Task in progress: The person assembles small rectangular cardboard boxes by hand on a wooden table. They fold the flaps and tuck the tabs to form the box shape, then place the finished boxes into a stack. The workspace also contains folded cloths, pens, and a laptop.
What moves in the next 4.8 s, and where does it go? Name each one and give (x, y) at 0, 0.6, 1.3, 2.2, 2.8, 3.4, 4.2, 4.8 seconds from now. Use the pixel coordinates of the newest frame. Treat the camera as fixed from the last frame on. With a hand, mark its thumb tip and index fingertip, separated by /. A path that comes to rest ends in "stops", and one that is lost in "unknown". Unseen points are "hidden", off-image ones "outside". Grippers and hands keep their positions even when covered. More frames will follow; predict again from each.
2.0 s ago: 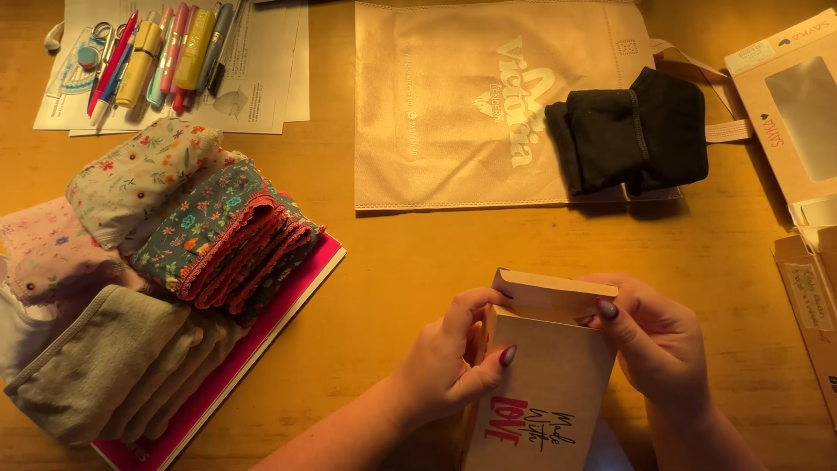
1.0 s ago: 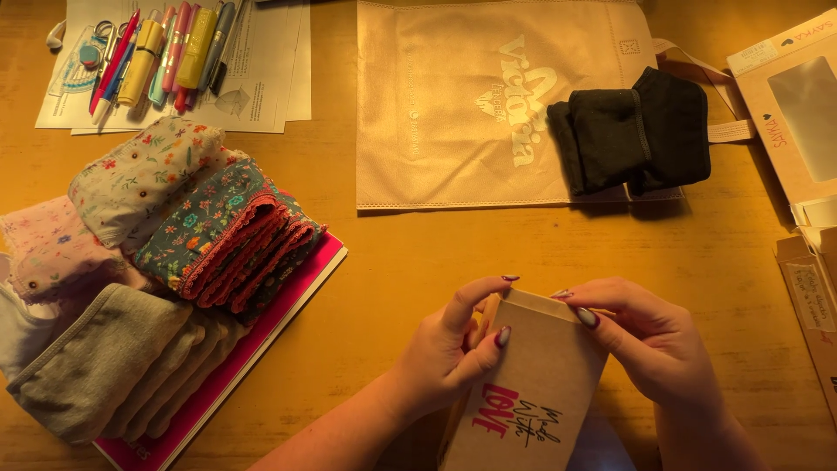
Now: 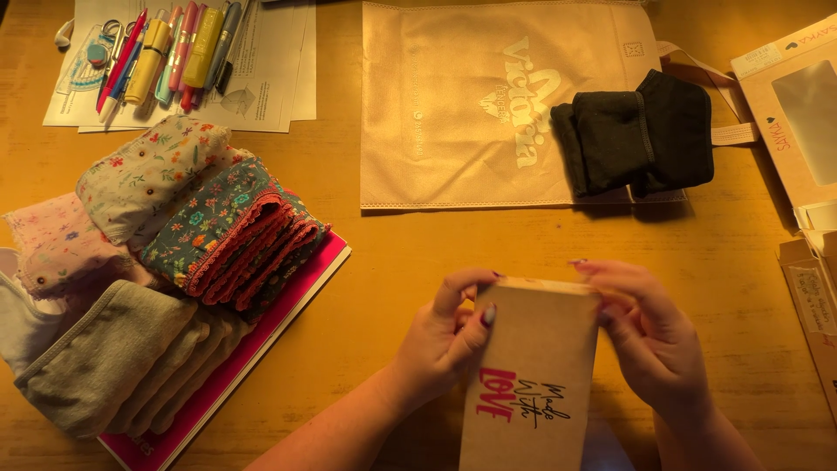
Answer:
small windowed cardboard box: (531, 379) (567, 292) (552, 352) (593, 377) (581, 404) (566, 408) (583, 397) (565, 368)
left hand: (487, 317)/(494, 287) (471, 300)/(493, 267) (505, 387)/(483, 310) (500, 395)/(529, 392) (502, 415)/(524, 401) (509, 420)/(500, 391) (532, 435)/(523, 385) (488, 396)/(502, 383)
right hand: (609, 312)/(592, 286) (599, 343)/(619, 288) (603, 371)/(646, 302) (647, 419)/(711, 362) (677, 446)/(734, 460) (664, 433)/(649, 427) (636, 420)/(642, 439) (605, 407)/(662, 346)

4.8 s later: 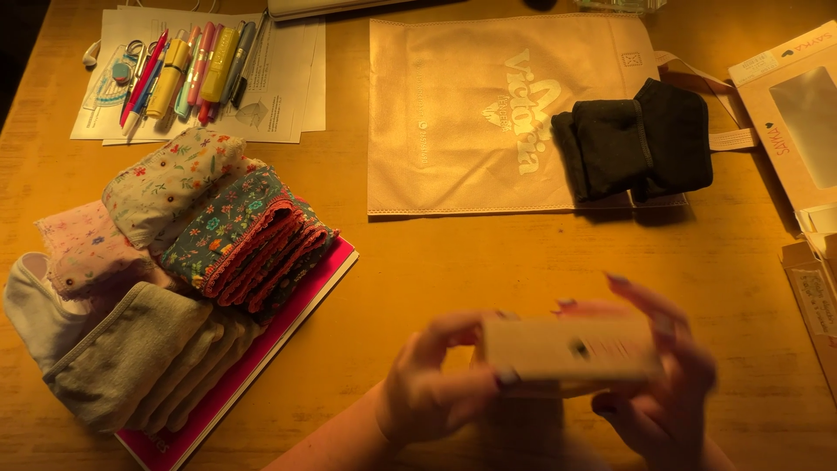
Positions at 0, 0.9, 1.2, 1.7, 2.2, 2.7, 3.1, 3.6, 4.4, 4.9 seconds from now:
small windowed cardboard box: (562, 357) (503, 286) (492, 269) (418, 91) (408, 92) stops
small windowed cardboard box: (799, 128) (799, 128) (799, 128) (799, 128) (799, 128) (799, 128) (799, 128) (807, 110) outside (545, 283)
left hand: (491, 389)/(504, 377) (455, 271)/(430, 237) (443, 266)/(410, 227) (471, 329)/(465, 283) (480, 333)/(490, 296) (479, 314)/(492, 311) (482, 320)/(494, 325) (488, 321)/(494, 328) (496, 329)/(496, 332) (437, 300)/(454, 240)
right hand: (604, 400)/(657, 338) (550, 311)/(520, 275) (539, 347)/(525, 268) (456, 157)/(474, 115) (482, 131)/(497, 113) (757, 156)/outside (762, 159)/outside (764, 172)/outside outside (588, 282)/(615, 214)

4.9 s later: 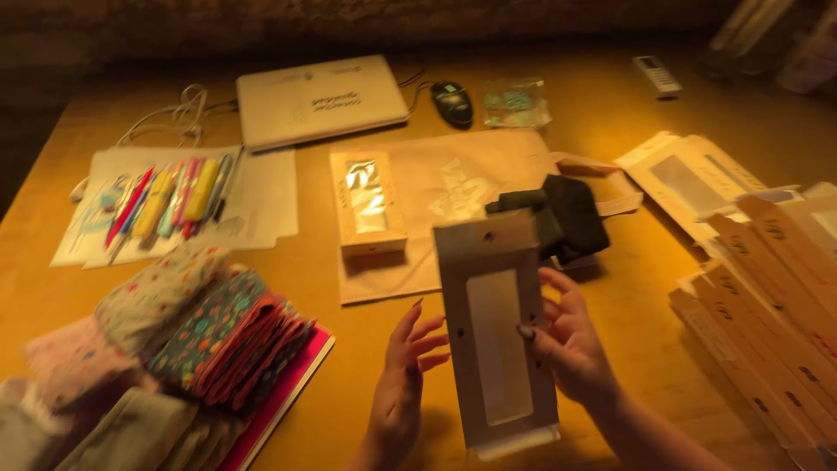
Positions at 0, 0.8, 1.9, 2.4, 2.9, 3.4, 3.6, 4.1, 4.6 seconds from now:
small windowed cardboard box: (497, 338) (493, 383) (490, 406) (500, 414) (501, 405) (503, 402) (506, 414) (511, 423) (502, 412)
left hand: (410, 361)/(418, 311) (442, 361)/(427, 304) (439, 407)/(405, 325) (451, 404)/(449, 355) (452, 390)/(431, 354) (466, 403)/(430, 339) (472, 417)/(463, 358) (475, 413)/(470, 372) (468, 403)/(454, 357)
right hand: (528, 331)/(539, 275) (519, 357)/(516, 300) (529, 393)/(547, 313) (552, 438)/(547, 346) (547, 415)/(549, 351) (546, 418)/(558, 326) (556, 443)/(552, 335) (560, 456)/(547, 365) (551, 430)/(564, 325)

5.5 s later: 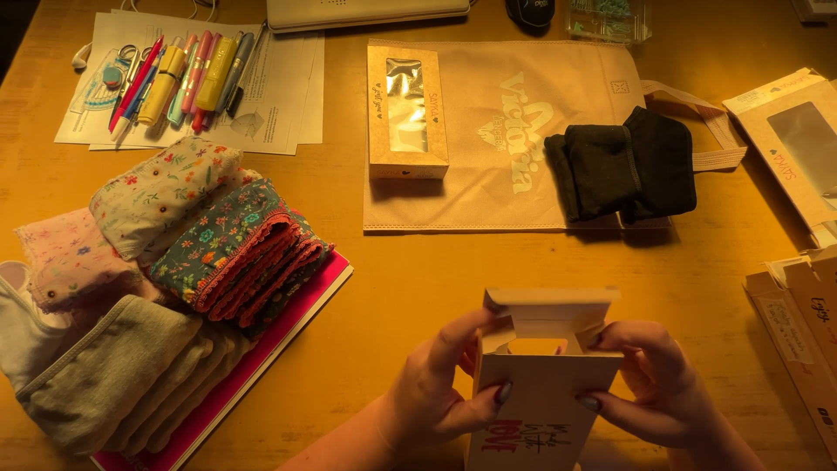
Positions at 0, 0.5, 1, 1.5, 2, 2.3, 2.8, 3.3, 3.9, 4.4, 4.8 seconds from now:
small windowed cardboard box: (540, 392) (548, 406) (535, 406) (527, 394) (503, 284) (542, 300) (600, 317) (590, 368) (578, 356) (578, 348) (584, 361)
left hand: (504, 387)/(490, 315) (513, 389)/(488, 332) (506, 373)/(498, 327) (489, 350)/(481, 313) (407, 269)/(380, 251) (361, 265)/(414, 263) (504, 361)/(517, 290) (499, 368)/(506, 340) (500, 379)/(524, 383) (485, 382)/(508, 363) (498, 385)/(517, 368)
right hand: (590, 399)/(606, 349) (624, 365)/(612, 332) (613, 365)/(576, 334) (608, 340)/(592, 314) (628, 360)/(586, 304) (618, 309)/(639, 268) (709, 316)/(694, 275) (594, 384)/(608, 341) (667, 452)/(667, 306) (583, 394)/(705, 380) (631, 425)/(630, 374)

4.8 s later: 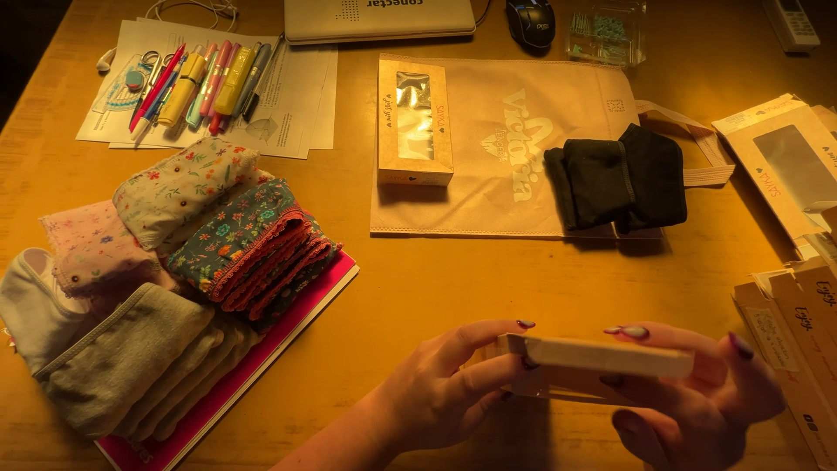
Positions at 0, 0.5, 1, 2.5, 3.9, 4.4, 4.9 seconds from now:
small windowed cardboard box: (582, 366) (571, 358) (566, 353) (409, 101) (417, 101) stops
small windowed cardboard box: (789, 169) (789, 169) (789, 169) (789, 169) (789, 169) (793, 77) outside
left hand: (501, 382)/(521, 363) (513, 388)/(497, 350) (502, 377)/(527, 374) (514, 379)/(517, 367) unknown
right hand: (627, 419)/(626, 371) (644, 380)/(637, 369) (629, 382)/(619, 362) (449, 133)/(462, 121) (735, 172)/(797, 86) (763, 140)/(806, 83) (688, 81)/(671, 56)

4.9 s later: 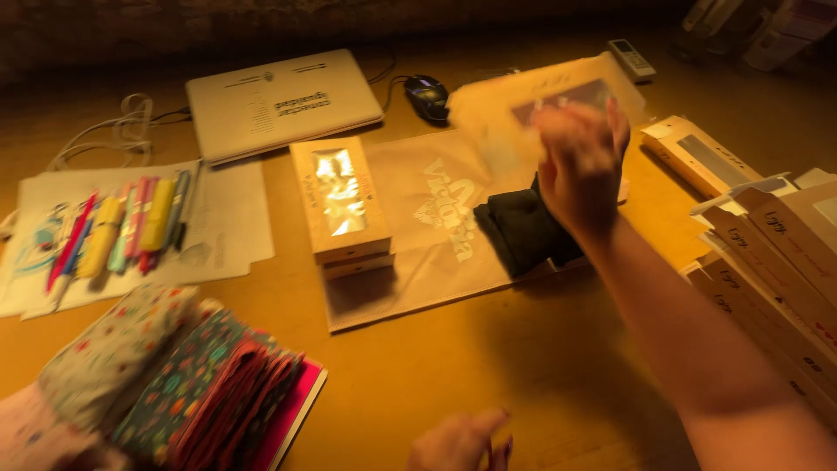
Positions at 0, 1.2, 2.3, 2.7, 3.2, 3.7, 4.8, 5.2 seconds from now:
small windowed cardboard box: (549, 111) (502, 423) (532, 454) outside (496, 421) (500, 429) (538, 451) (536, 448)
left hand: (505, 440)/(505, 413) (460, 442)/(419, 347) outside/(479, 423) outside/(499, 436) (464, 428)/(410, 365) (447, 418)/(423, 371) outside/(483, 392) outside/(485, 385)
right hand: (560, 143)/(540, 129) (531, 421)/(546, 319) (572, 441)/(539, 367) (556, 469)/(539, 430) (520, 430)/(512, 342) (525, 455)/(550, 335) (558, 417)/(551, 350) (543, 400)/(535, 361)

